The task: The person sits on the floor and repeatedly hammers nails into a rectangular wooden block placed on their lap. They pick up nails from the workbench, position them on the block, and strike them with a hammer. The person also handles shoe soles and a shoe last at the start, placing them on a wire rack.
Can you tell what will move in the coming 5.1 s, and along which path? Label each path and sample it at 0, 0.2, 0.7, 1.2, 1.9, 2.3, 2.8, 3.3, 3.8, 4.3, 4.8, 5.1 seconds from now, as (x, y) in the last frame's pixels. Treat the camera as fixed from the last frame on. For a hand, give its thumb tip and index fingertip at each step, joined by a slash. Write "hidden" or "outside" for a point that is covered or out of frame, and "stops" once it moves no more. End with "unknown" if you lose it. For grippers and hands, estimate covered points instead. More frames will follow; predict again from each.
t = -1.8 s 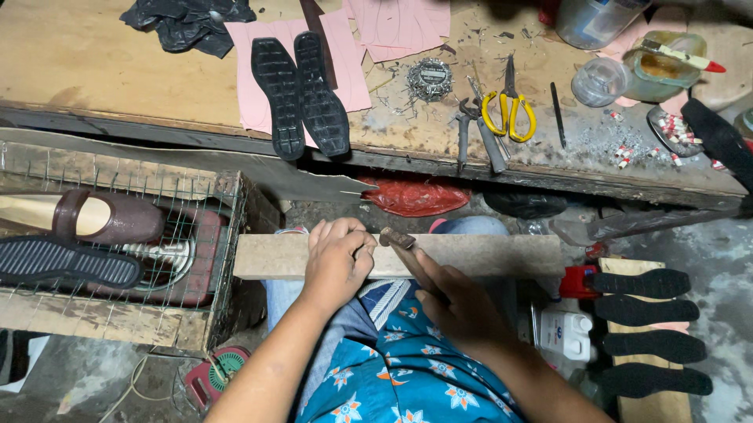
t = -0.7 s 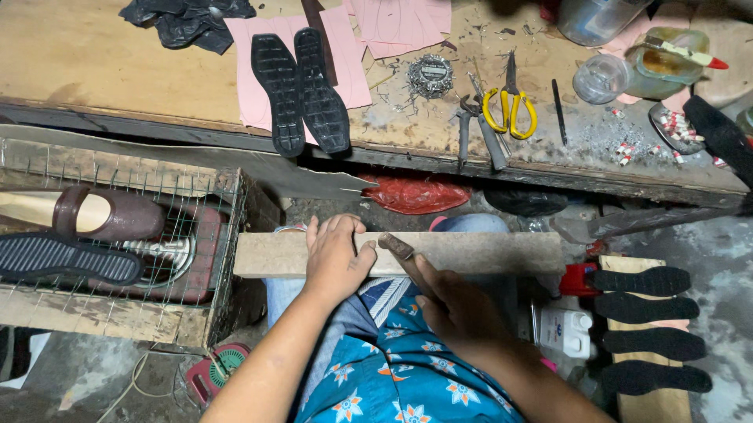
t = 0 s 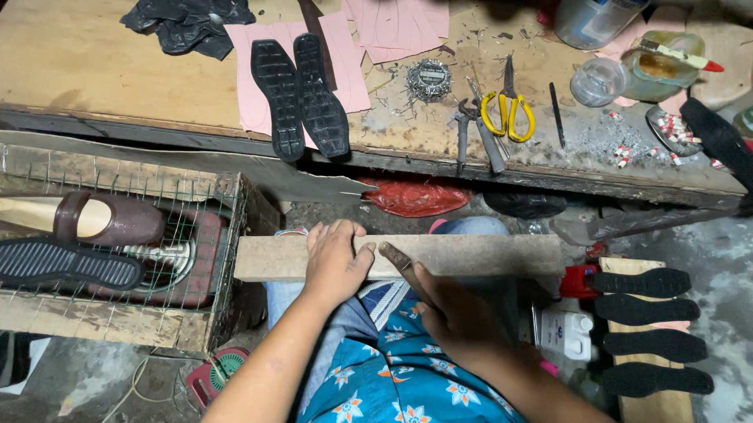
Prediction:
wooden-handled hammer: (414, 280) (414, 275) (417, 274) (410, 272) (418, 264) (412, 274) (414, 273) (411, 276) (414, 273) (416, 269) stops
right hand: (420, 312)/(420, 265) (421, 311)/(422, 259) (419, 305)/(422, 259) (415, 305)/(419, 258) (418, 298)/(422, 250) (417, 311)/(420, 261) (424, 307)/(422, 258) (419, 309)/(417, 259) (418, 309)/(419, 256) (421, 301)/(421, 253) stops

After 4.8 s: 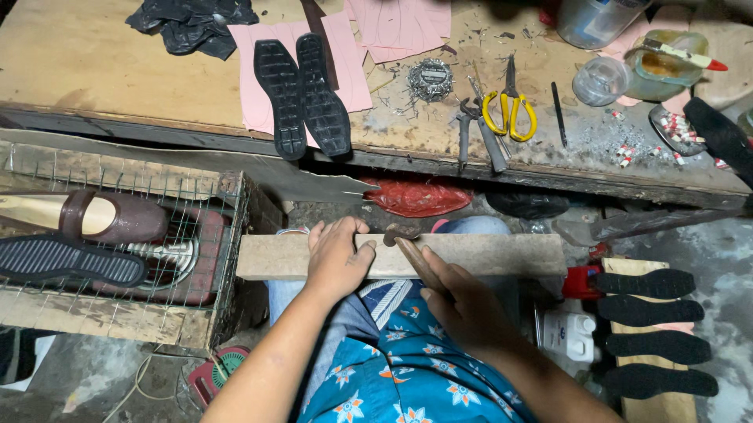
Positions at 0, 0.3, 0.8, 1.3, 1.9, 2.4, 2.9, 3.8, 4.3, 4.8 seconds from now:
wooden-handled hammer: (420, 263) (419, 264) (414, 267) (412, 266) (419, 258) (447, 263) (455, 279) stops
left hand: (370, 246)/(362, 232) (371, 243)/(363, 231) (370, 242)/(363, 232) (365, 241)/(363, 234) (370, 250)/(369, 241) (365, 240)/(365, 241) (375, 235)/(378, 239) (380, 242)/(380, 224) (382, 248)/(384, 231) (382, 247)/(383, 232)
right hand: (425, 294)/(428, 248) (422, 296)/(424, 248) (419, 298)/(421, 252) (417, 297)/(418, 251) (424, 288)/(427, 241) (451, 291)/(447, 263) (399, 255)/(394, 237) (400, 124)/(402, 120) (467, 107)/(466, 101) (456, 130)/(476, 128)

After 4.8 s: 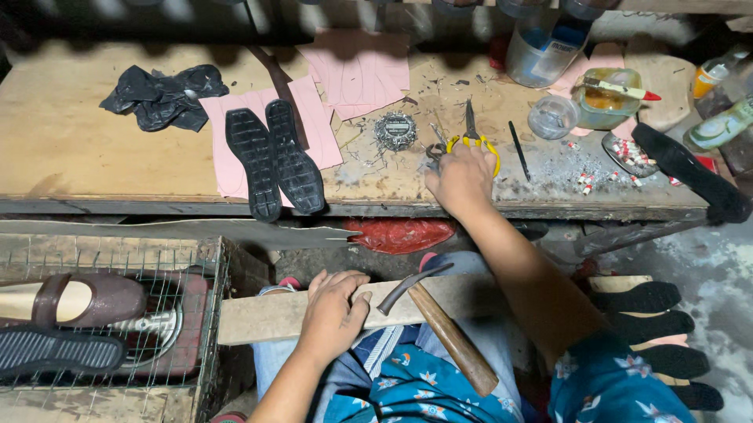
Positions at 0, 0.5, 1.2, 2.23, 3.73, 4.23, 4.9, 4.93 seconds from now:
grey metal pincers: (447, 167) (480, 155) (492, 158) stops
yellow-handled scissors: (472, 140) (484, 128) stops
small metal nail: hidden hidden hidden hidden (418, 171) (428, 157) (355, 283) (354, 283)
right hand: (425, 174)/(444, 170) (482, 139)/(491, 154) (484, 137)/(487, 132) (410, 146)/(412, 122) (427, 178)/(421, 167) (427, 165)/(431, 160) (367, 296)/(362, 284) (366, 296)/(362, 283)

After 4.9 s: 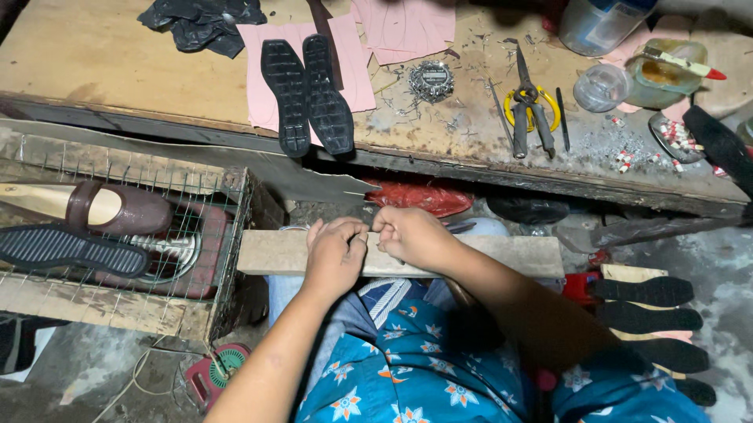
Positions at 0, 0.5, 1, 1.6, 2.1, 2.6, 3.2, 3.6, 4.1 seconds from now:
wooden-handled hammer: (458, 287) (458, 287) (451, 270) (429, 259) (430, 269) (431, 273) (430, 270) (428, 278) (436, 264)
right hand: (382, 245)/(380, 232) (391, 248)/(391, 231) (444, 300)/(471, 277) (431, 289)/(439, 258) (432, 294)/(434, 273) (432, 297)/(438, 269) (433, 298)/(441, 259) (434, 305)/(440, 270) (440, 303)/(442, 265)

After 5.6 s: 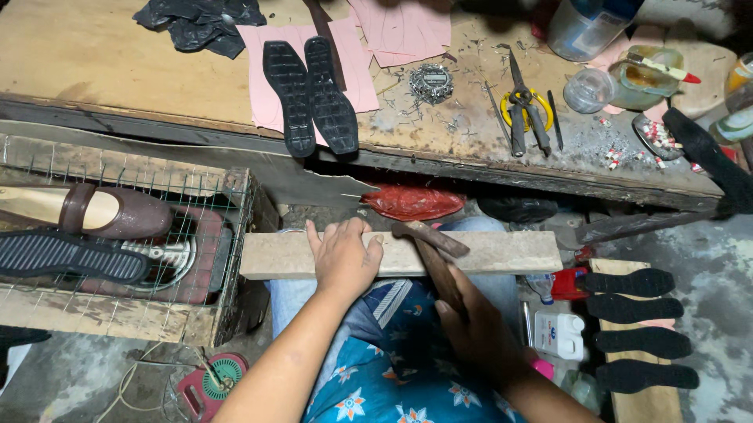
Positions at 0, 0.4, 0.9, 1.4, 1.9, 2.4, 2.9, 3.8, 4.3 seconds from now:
wooden-handled hammer: (439, 268) (437, 267) (429, 268) (437, 273) (432, 264) (436, 264) (438, 265) (434, 264) (424, 273)

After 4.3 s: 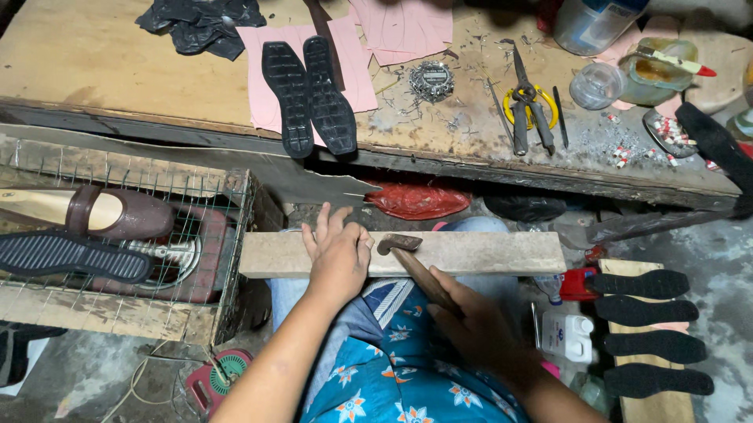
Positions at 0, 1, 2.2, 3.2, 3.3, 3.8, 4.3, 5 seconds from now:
wooden-handled hammer: (421, 275) (419, 268) (411, 267) (412, 267) (411, 266) (448, 262) (460, 277) (460, 277)
right hand: (433, 311)/(436, 269) (430, 302)/(437, 261) (425, 305)/(431, 261) (423, 304)/(429, 262) (425, 302)/(429, 261) (460, 300)/(458, 275) (429, 266)/(433, 250) (373, 237)/(379, 230)

